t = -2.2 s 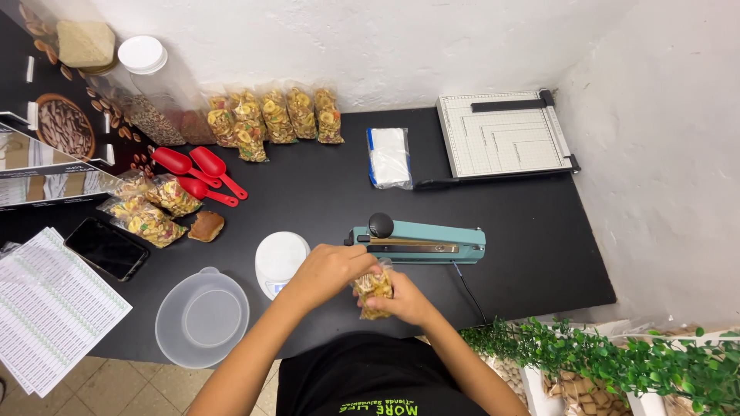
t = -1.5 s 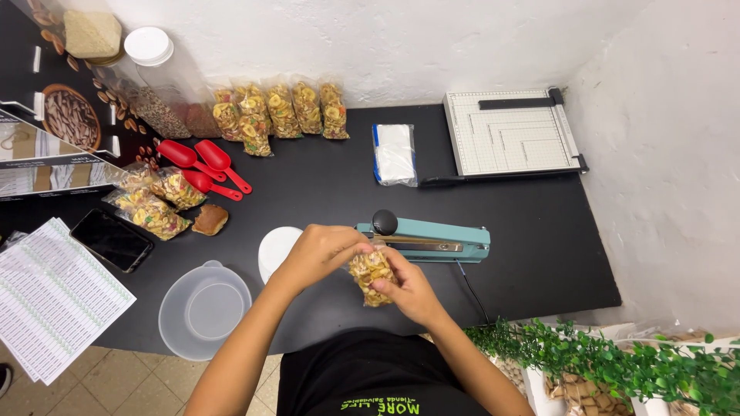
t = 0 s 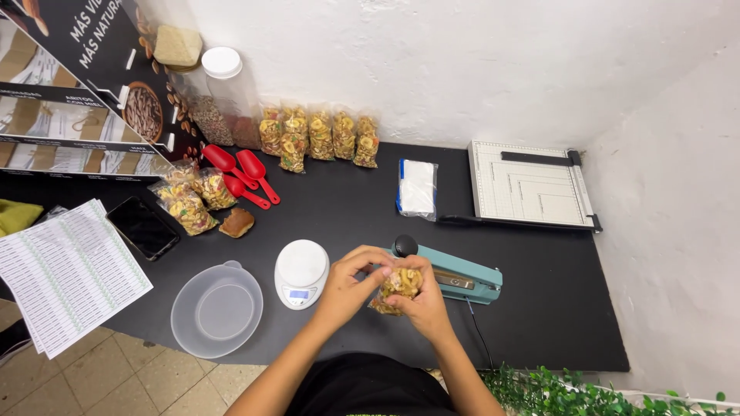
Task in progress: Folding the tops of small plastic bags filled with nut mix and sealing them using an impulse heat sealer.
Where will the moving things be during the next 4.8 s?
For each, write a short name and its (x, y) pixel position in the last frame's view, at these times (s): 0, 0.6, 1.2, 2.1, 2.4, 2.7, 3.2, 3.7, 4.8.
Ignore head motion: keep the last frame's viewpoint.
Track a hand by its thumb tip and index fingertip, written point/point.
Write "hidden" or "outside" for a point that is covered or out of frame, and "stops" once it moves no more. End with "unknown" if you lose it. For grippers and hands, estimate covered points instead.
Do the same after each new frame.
small bag of nut mix: (397, 289) (379, 289) (370, 298) (371, 298) (373, 297) (373, 295) (374, 298) (378, 295) (380, 297)
left hand: (394, 270)/(394, 264) (366, 260)/(371, 263) (370, 279)/(372, 276) (369, 293)/(372, 293) (375, 285)/(378, 285) (372, 282)/(377, 287) (373, 287)/(377, 284) (371, 293)/(372, 270) (376, 280)/(381, 281)
right hand: (385, 298)/(402, 266) (400, 261)/(390, 267) (385, 283)/(377, 279) (388, 273)/(383, 270) (397, 272)/(389, 270) (478, 284)/(451, 266) (378, 295)/(382, 279) (390, 281)/(386, 280) (395, 282)/(389, 279)

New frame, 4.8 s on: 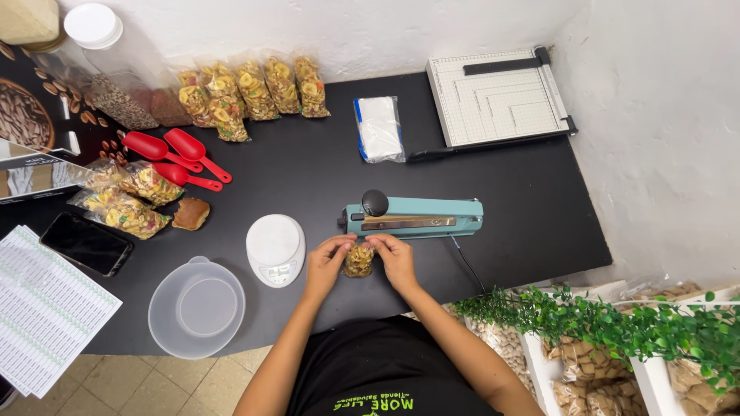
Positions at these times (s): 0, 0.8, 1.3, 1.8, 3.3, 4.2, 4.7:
small bag of nut mix: (358, 258) (375, 257) (390, 253) (396, 250) (404, 243) (404, 242) (411, 245)
left hand: (351, 242)/(356, 241) (364, 230)/(370, 229) (382, 220)/(376, 225) (401, 231)/(406, 218) (398, 220)/(407, 213) (399, 212)/(404, 210) (398, 213)/(408, 205)
right hand: (370, 238)/(364, 236) (377, 259)/(381, 233) (383, 257)/(393, 231) (384, 254)/(392, 230) (438, 180)/(436, 175) (417, 206)/(413, 207) (426, 206)/(423, 205)

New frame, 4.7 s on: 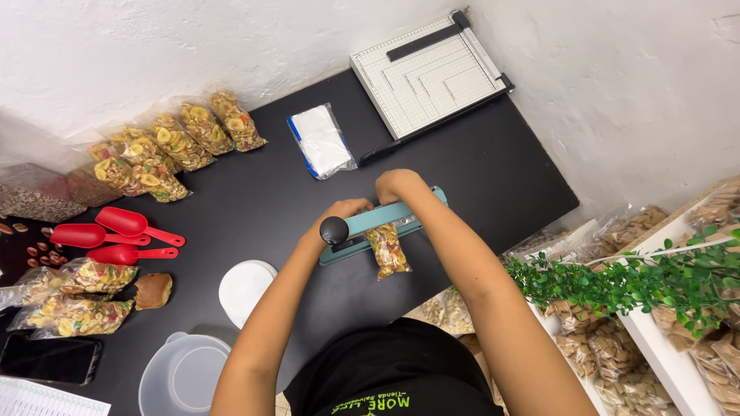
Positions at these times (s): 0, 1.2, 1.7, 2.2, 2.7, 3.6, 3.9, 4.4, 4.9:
left hand: (364, 224)/(372, 213) (364, 230)/(375, 221) (365, 231)/(376, 217) (366, 224)/(358, 223) (363, 228)/(374, 217) stops
right hand: (391, 204)/(388, 204) (396, 206)/(393, 206) (393, 208)/(391, 204) (393, 209)/(389, 205) (400, 212)/(392, 206) (369, 171)/(368, 178) (360, 178)/(365, 184) (366, 180)/(373, 188) (368, 181)/(374, 191)

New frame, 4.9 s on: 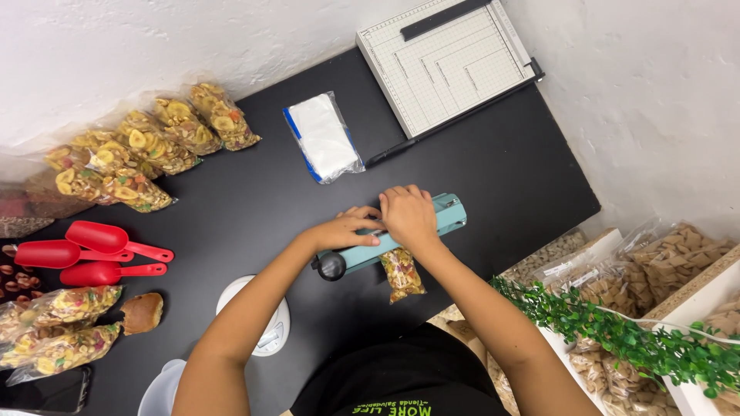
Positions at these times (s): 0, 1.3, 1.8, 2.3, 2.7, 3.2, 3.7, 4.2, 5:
small bag of nut mix: (401, 274) (399, 269) (403, 263) (393, 259) (358, 299) (298, 351) (199, 369) (123, 381) (97, 358)
left hand: (381, 244)/(389, 231) (381, 230)/(389, 228) (379, 238)/(389, 225) (338, 230)/(346, 210) (338, 303)/(326, 282) (268, 376)/(266, 360) (148, 413)/(138, 413) outside/(66, 413) (62, 374)/(55, 367)
right hand: (382, 195)/(387, 203) (396, 196)/(385, 198) (466, 245)/(458, 251) (391, 268)/(390, 246) (359, 319)/(350, 277) (306, 374)/(288, 337) (211, 391)/(194, 356) (120, 413)/(97, 374) (110, 198)/(99, 163)

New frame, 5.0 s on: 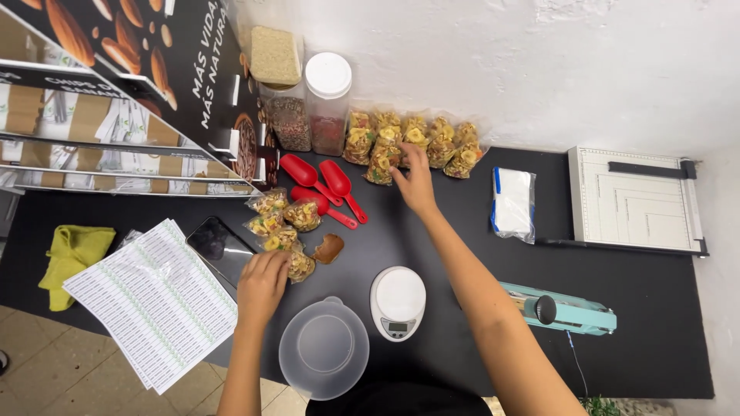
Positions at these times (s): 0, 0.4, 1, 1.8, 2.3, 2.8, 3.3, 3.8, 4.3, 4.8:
small bag of nut mix: (383, 163) (388, 168) (448, 320) (479, 339) (474, 340) (475, 340) (492, 347) (500, 376) outside (555, 385)
left hand: (288, 263)/(287, 256) (300, 274)/(295, 258) (467, 350)/(459, 297) (492, 361)/(487, 318) (490, 360)/(482, 324) (491, 362)/(484, 320) (502, 351)/(506, 349) (520, 360)/(523, 366) outside outside/(563, 384)
right hand: (389, 167)/(399, 143) (394, 163)/(393, 163) (483, 332)/(479, 331) (504, 368)/(499, 351) (500, 365)/(498, 358) (503, 357)/(501, 356) (510, 351)/(509, 352) (524, 374)/(521, 369) (593, 412)/(584, 408) (645, 396)/(639, 388)

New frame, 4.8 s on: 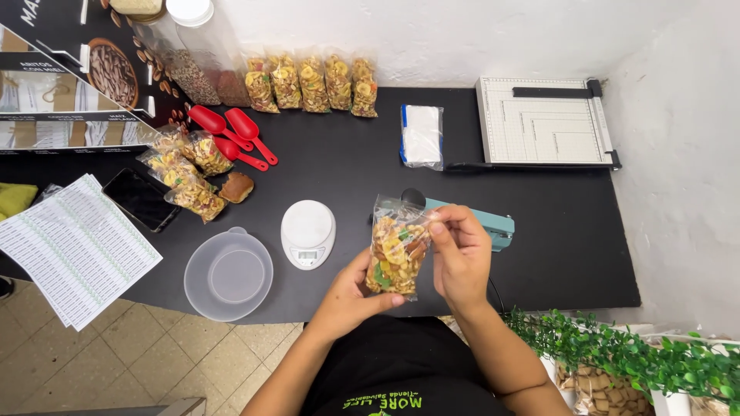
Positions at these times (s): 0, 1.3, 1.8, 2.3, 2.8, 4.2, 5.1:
small bag of nut mix: (397, 250) (368, 229) (367, 234) (369, 232) (379, 234) (356, 233) (376, 230)
left hand: (407, 302)/(396, 243) (390, 269)/(372, 226) (395, 271)/(381, 237) (395, 271)/(379, 241) (395, 266)/(386, 235) (373, 282)/(352, 222) (388, 271)/(382, 228)
right hand: (436, 220)/(435, 217) (406, 256)/(417, 248) (400, 258)/(413, 245) (390, 275)/(409, 248) (389, 270)/(419, 263) (400, 289)/(394, 276) (430, 240)/(421, 230)

